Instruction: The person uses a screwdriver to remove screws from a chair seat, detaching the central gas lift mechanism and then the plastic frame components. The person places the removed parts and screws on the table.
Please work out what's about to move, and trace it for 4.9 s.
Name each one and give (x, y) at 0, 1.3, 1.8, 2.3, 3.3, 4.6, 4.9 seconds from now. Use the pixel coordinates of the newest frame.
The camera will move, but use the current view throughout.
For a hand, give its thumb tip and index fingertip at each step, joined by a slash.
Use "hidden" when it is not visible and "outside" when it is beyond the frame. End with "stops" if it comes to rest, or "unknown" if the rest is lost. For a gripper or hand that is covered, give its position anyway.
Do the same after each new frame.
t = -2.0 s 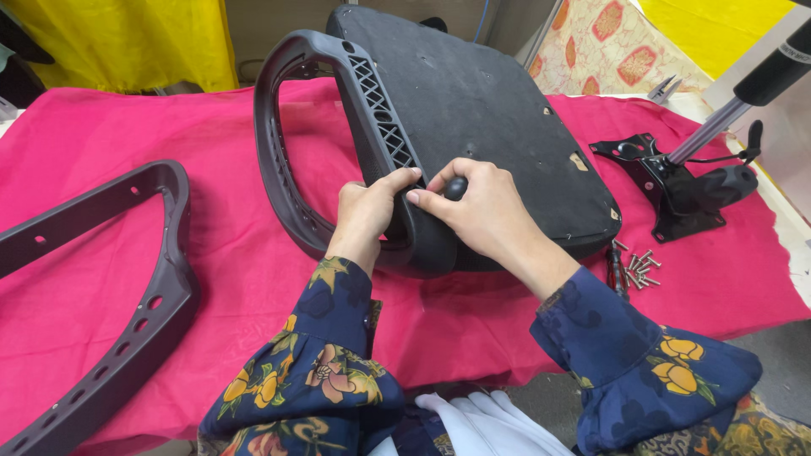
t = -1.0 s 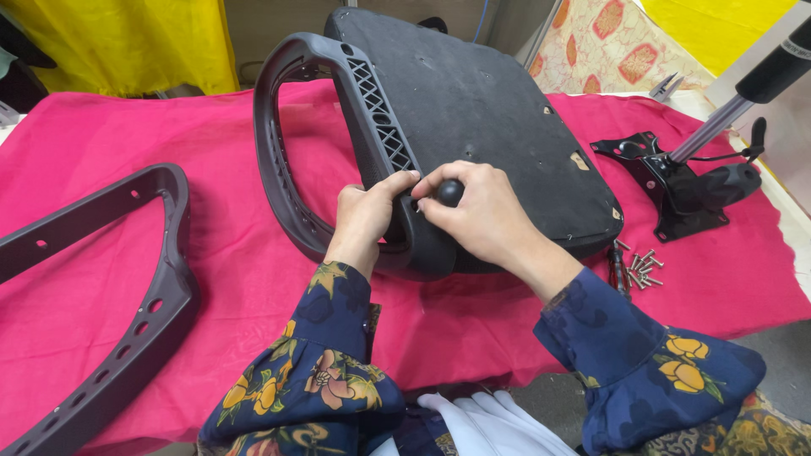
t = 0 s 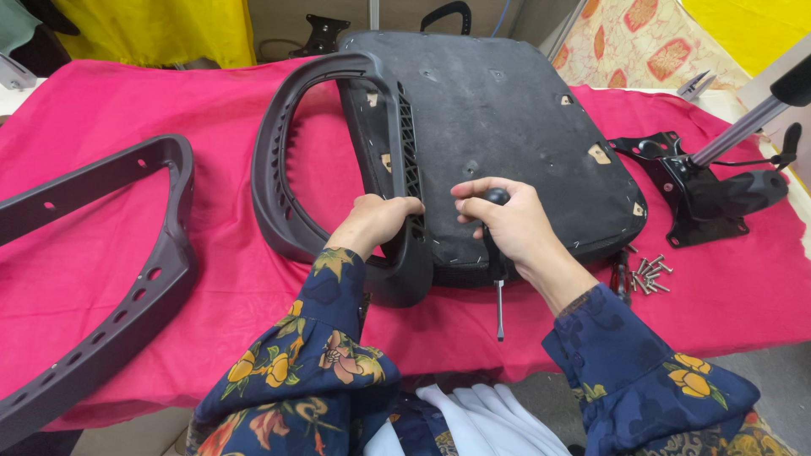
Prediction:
black chair seat: (488, 152) (478, 164) (475, 161) (480, 165) (471, 160) (451, 167) (451, 167)
black plastic loop armrest: (400, 158) (356, 189) (347, 186) (351, 190) (307, 176) (138, 249) (167, 286)
black-handled screwdriver: (497, 260) (638, 294) (649, 248) (654, 284) (643, 288) (486, 285) (484, 287)
left hand: (420, 205)/(383, 217) (374, 177)/(382, 202) (358, 155)/(366, 186) (367, 161)/(362, 183) (334, 199)/(322, 182) (143, 293)/(108, 250) (172, 313)/(158, 268)
right hand: (462, 202)/(455, 195) (624, 239)/(623, 230) (599, 193)/(611, 203) (601, 230)/(615, 240) (602, 229)/(618, 237) (426, 239)/(427, 236) (428, 237)/(427, 236)

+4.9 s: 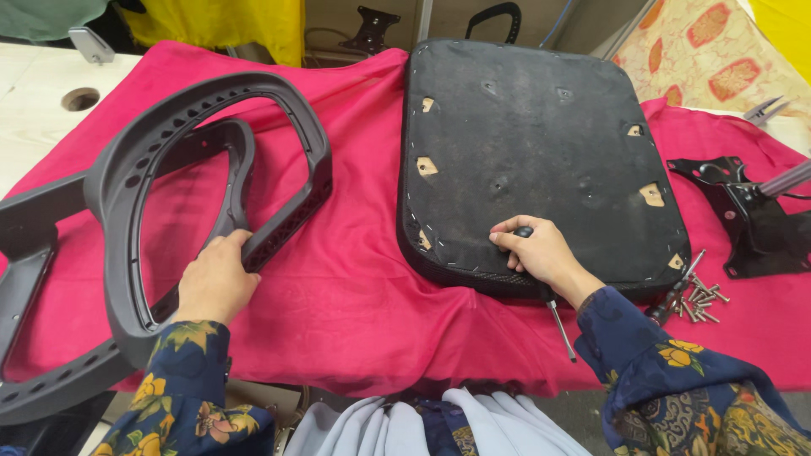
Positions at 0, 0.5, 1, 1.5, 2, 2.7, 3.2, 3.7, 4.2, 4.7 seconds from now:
black chair seat: (535, 165) (535, 165) (562, 163) (553, 162) (562, 159) (566, 132) (567, 158) (559, 179) (555, 183) (568, 162)
black plastic loop armrest: (247, 253) (275, 246) stops
black-handled screwdriver: (546, 291) (550, 305) (643, 322) (699, 252) (696, 232) (694, 215) (703, 223) (699, 246) (692, 245) (722, 317)
left hand: (256, 278)/(248, 236) (353, 253)/(342, 219) (440, 242)/(403, 216) (430, 181)/(424, 200) (440, 152)/(414, 182) (440, 134)/(411, 162) (437, 149)/(406, 176) (438, 157)/(404, 174) (423, 167)/(409, 186) (385, 196)/(407, 218)
right hand: (494, 236)/(492, 235) (506, 246)/(504, 246) (606, 257)/(607, 258) (655, 211)/(676, 206) (649, 184)/(649, 197) (648, 175)/(645, 177) (647, 183)/(647, 187) (643, 199)/(658, 204) (663, 198)/(658, 205) (672, 252)/(668, 277)

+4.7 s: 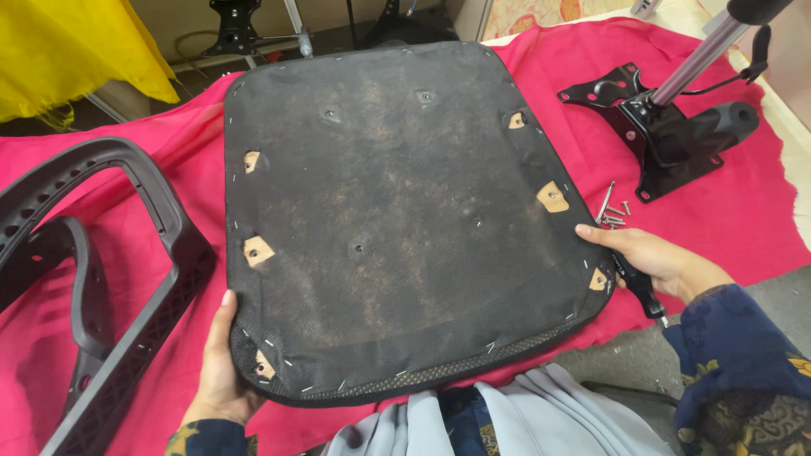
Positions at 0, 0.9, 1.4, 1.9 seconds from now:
black chair seat: (408, 215) (418, 206) (427, 216) (435, 229)
black-handled screwdriver: (645, 295) (623, 284) (555, 392) (506, 399)
left hand: (228, 295)/(277, 295) (213, 329)/(276, 285) (443, 363)/(386, 335) (425, 342)/(395, 333)
right hand: (582, 231)/(585, 258) (618, 209)/(609, 217) (542, 299)/(523, 322) (504, 305)/(493, 317)

